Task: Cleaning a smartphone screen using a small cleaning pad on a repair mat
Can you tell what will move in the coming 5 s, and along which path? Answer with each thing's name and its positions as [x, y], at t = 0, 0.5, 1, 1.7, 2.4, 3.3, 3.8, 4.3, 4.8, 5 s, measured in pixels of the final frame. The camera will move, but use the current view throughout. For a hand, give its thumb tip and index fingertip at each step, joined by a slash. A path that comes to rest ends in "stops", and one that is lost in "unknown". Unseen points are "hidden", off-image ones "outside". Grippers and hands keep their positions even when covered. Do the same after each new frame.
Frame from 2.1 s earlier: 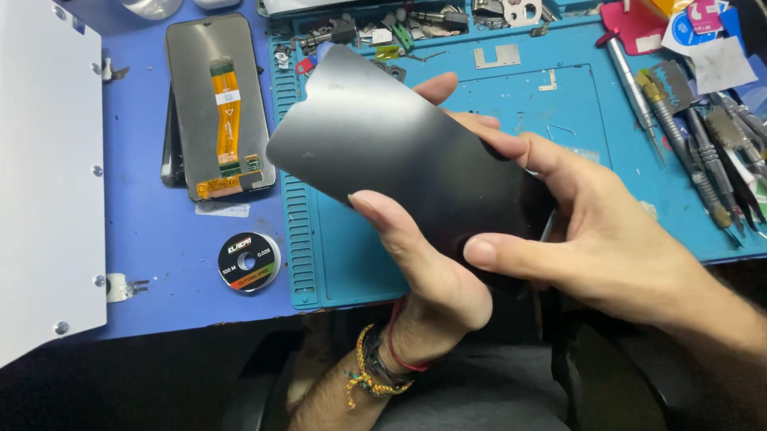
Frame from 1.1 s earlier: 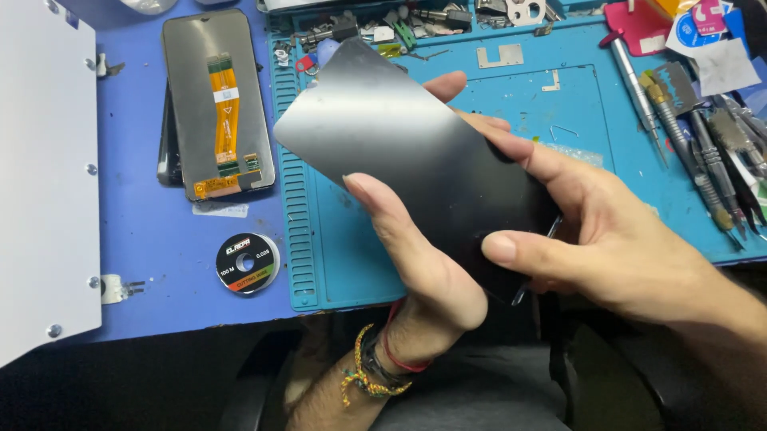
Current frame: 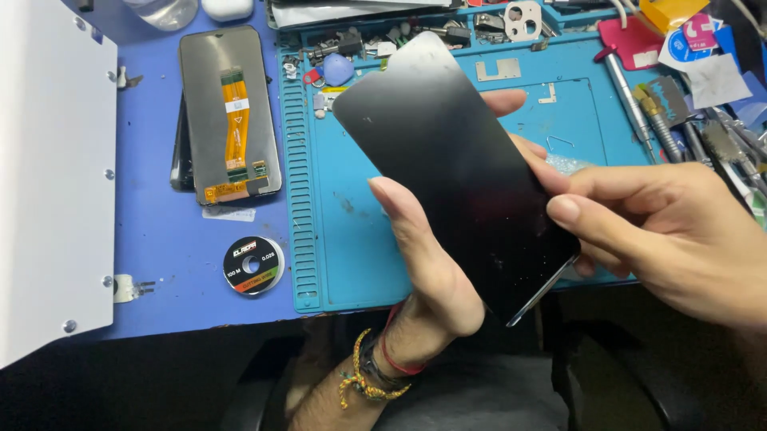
black smartphone screen: [458, 177] [482, 179] [553, 208] [554, 213] [547, 246] [531, 237] [535, 241] [545, 255] [555, 263] [553, 263]
left hand: [389, 166]/[544, 139] [389, 176]/[568, 119] [479, 154]/[657, 172] [479, 159]/[653, 195] [447, 145]/[618, 241] [434, 137]/[614, 153] [430, 143]/[614, 141] [439, 155]/[626, 223] [456, 150]/[622, 269] [454, 151]/[619, 272]
right hand: [556, 207]/[555, 243] [658, 136]/[624, 142] [624, 54]/[619, 102] [608, 102]/[609, 103] [557, 124]/[535, 126] [555, 136]/[533, 138] [533, 142]/[550, 144] [547, 154]/[564, 152] [522, 161]/[527, 177] [520, 159]/[523, 174]

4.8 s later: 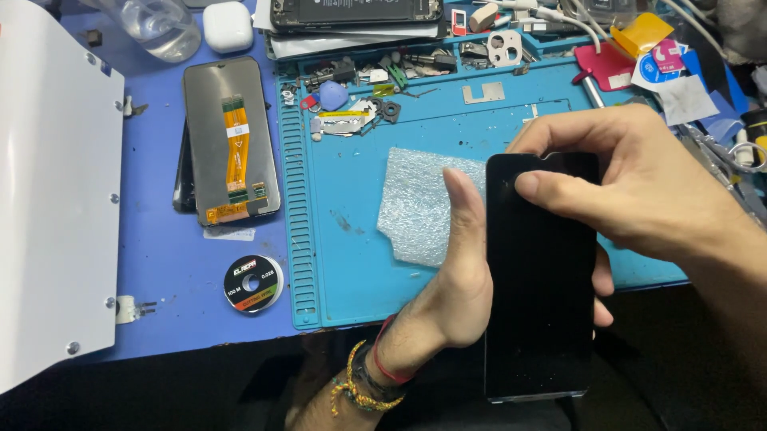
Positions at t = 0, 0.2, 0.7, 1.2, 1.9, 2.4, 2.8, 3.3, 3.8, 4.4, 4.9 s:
black smartphone screen: [541, 275] [539, 276] [540, 274] [539, 274] [523, 237] [487, 240] [462, 218] [469, 230] [476, 226] [464, 222] [458, 227]
small off-white cleaning wad: [629, 233] [629, 233] [629, 233] [629, 233] [629, 233] [629, 233] [629, 233] [629, 233] [628, 221] [530, 201] [511, 199]
white foam sheet: [434, 210] [434, 210] [434, 210] [434, 210] [434, 210] [434, 210] [434, 210] [495, 221] [490, 217] [470, 213] [473, 216]
left hand: [444, 172]/[602, 280] [443, 172]/[599, 283] [445, 173]/[601, 280] [446, 172]/[600, 282] [491, 196]/[558, 147] [436, 223]/[373, 142] [397, 186]/[378, 125] [473, 284]/[452, 175] [506, 296]/[480, 170] [512, 266]/[505, 220] [493, 256]/[505, 222]
right hand: [507, 180]/[512, 195] [505, 179]/[509, 193] [504, 180]/[510, 194] [507, 177]/[502, 191] [619, 309]/[650, 194] [543, 318]/[550, 192] [549, 287]/[543, 171] [676, 247]/[684, 199] [623, 231]/[622, 208] [546, 231]/[549, 204] [556, 242]/[531, 216]

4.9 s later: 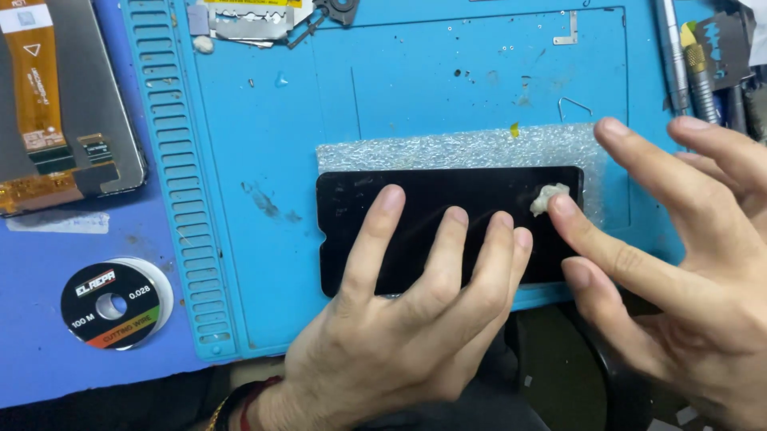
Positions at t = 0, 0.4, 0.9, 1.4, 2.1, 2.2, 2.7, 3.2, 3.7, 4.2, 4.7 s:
small off-white cleaning wad: [548, 199] [549, 195] [557, 204] [546, 186] [541, 203] [531, 200] [532, 199] [549, 219] [536, 196] [547, 218] [532, 187]
left hand: [507, 290]/[524, 228] [515, 277]/[526, 226] [554, 288]/[512, 176] [547, 275]/[513, 153] [544, 283]/[506, 151] [553, 277]/[506, 149] [532, 281]/[502, 148] [544, 284]/[505, 153] [543, 281]/[509, 155] [542, 286]/[507, 150] [551, 281]/[505, 155]
right hand: [582, 247]/[553, 207] [582, 240]/[553, 199] [583, 239]/[575, 197] [562, 240]/[546, 144] [546, 279]/[542, 158] [523, 282]/[529, 141] [523, 278]/[539, 149] [550, 301]/[554, 192] [519, 280]/[540, 155] [538, 306]/[551, 193] [528, 273]/[536, 157]

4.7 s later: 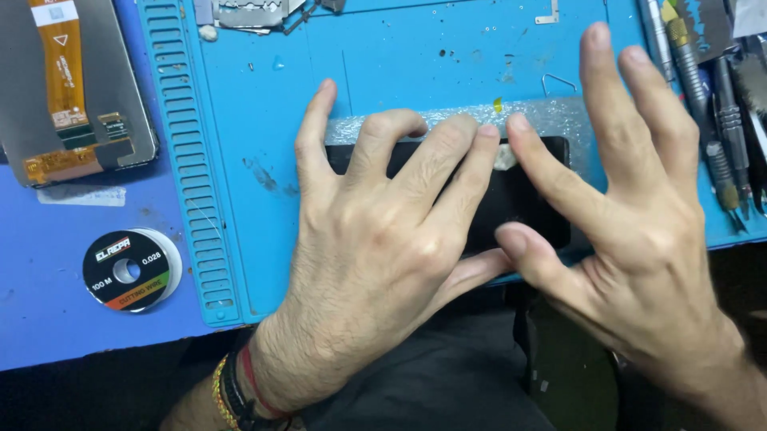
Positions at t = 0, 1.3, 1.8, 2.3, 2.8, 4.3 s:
small off-white cleaning wad: [505, 157] [520, 184] [504, 170] [513, 169] stops
left hand: [534, 253]/[482, 131] [532, 259]/[484, 128] [520, 268]/[477, 124] [522, 263]/[466, 139] [518, 270]/[466, 137] [528, 260]/[477, 137]
right hand: [509, 243]/[514, 135] [499, 198]/[522, 154] [556, 189]/[520, 160] [526, 217]/[516, 158] [536, 219]/[521, 164] [525, 223]/[516, 161]

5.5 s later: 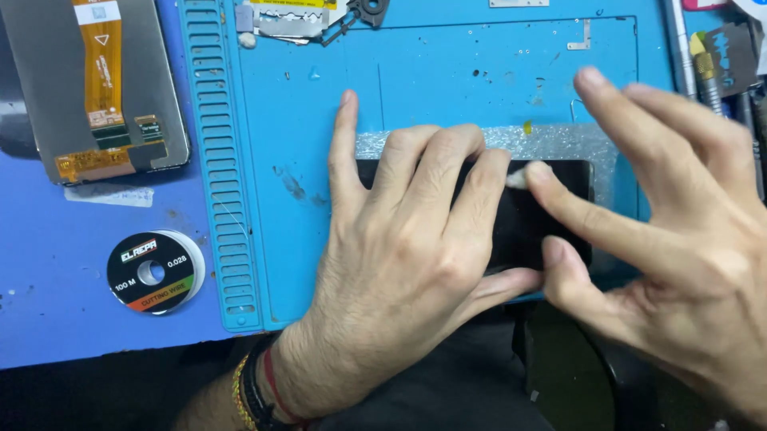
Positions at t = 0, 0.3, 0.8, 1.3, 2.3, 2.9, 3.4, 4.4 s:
small off-white cleaning wad: [519, 180] [522, 175] [527, 184] [542, 204] [519, 190] [522, 182] [530, 197] [533, 184]
left hand: [548, 279]/[487, 160] [553, 277]/[490, 156] [552, 282]/[489, 157] [559, 289]/[489, 163] [550, 276]/[489, 161] [552, 276]/[489, 165] [560, 279]/[488, 165] [562, 276]/[496, 156]
right hand: [547, 222]/[528, 169] [544, 227]/[524, 166] [553, 244]/[537, 172] [626, 311]/[596, 217] [522, 254]/[525, 168] [536, 245]/[533, 166] [550, 244]/[538, 173] [559, 253]/[550, 175]

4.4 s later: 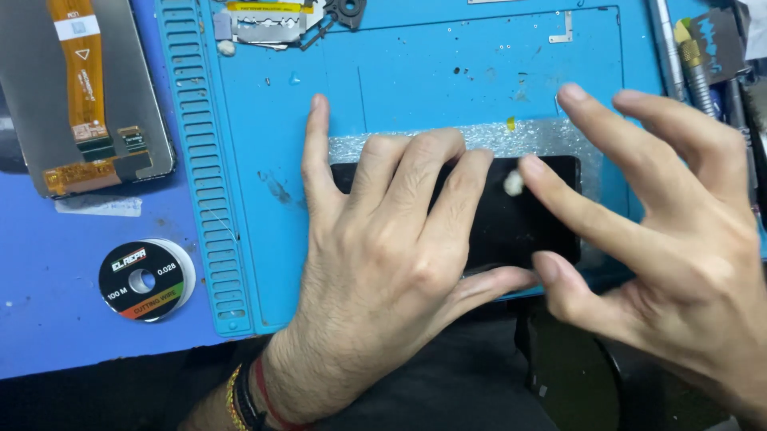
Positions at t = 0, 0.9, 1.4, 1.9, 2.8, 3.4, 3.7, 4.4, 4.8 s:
small off-white cleaning wad: [514, 182] [535, 189] [515, 185] [508, 178] [510, 177] [568, 213] [549, 198] [533, 194] [511, 179]
left hand: [547, 272]/[473, 156] [534, 291]/[465, 166] [531, 285]/[462, 162] [538, 280]/[465, 160] [534, 272]/[466, 158] [537, 286]/[463, 161] stops
right hand: [543, 250]/[530, 172] [559, 190]/[552, 168] [548, 257]/[523, 180] [531, 248]/[524, 180] [533, 240]/[520, 167] [582, 256]/[566, 201] [582, 209]/[559, 176] [552, 255]/[535, 184] [552, 238]/[526, 172]

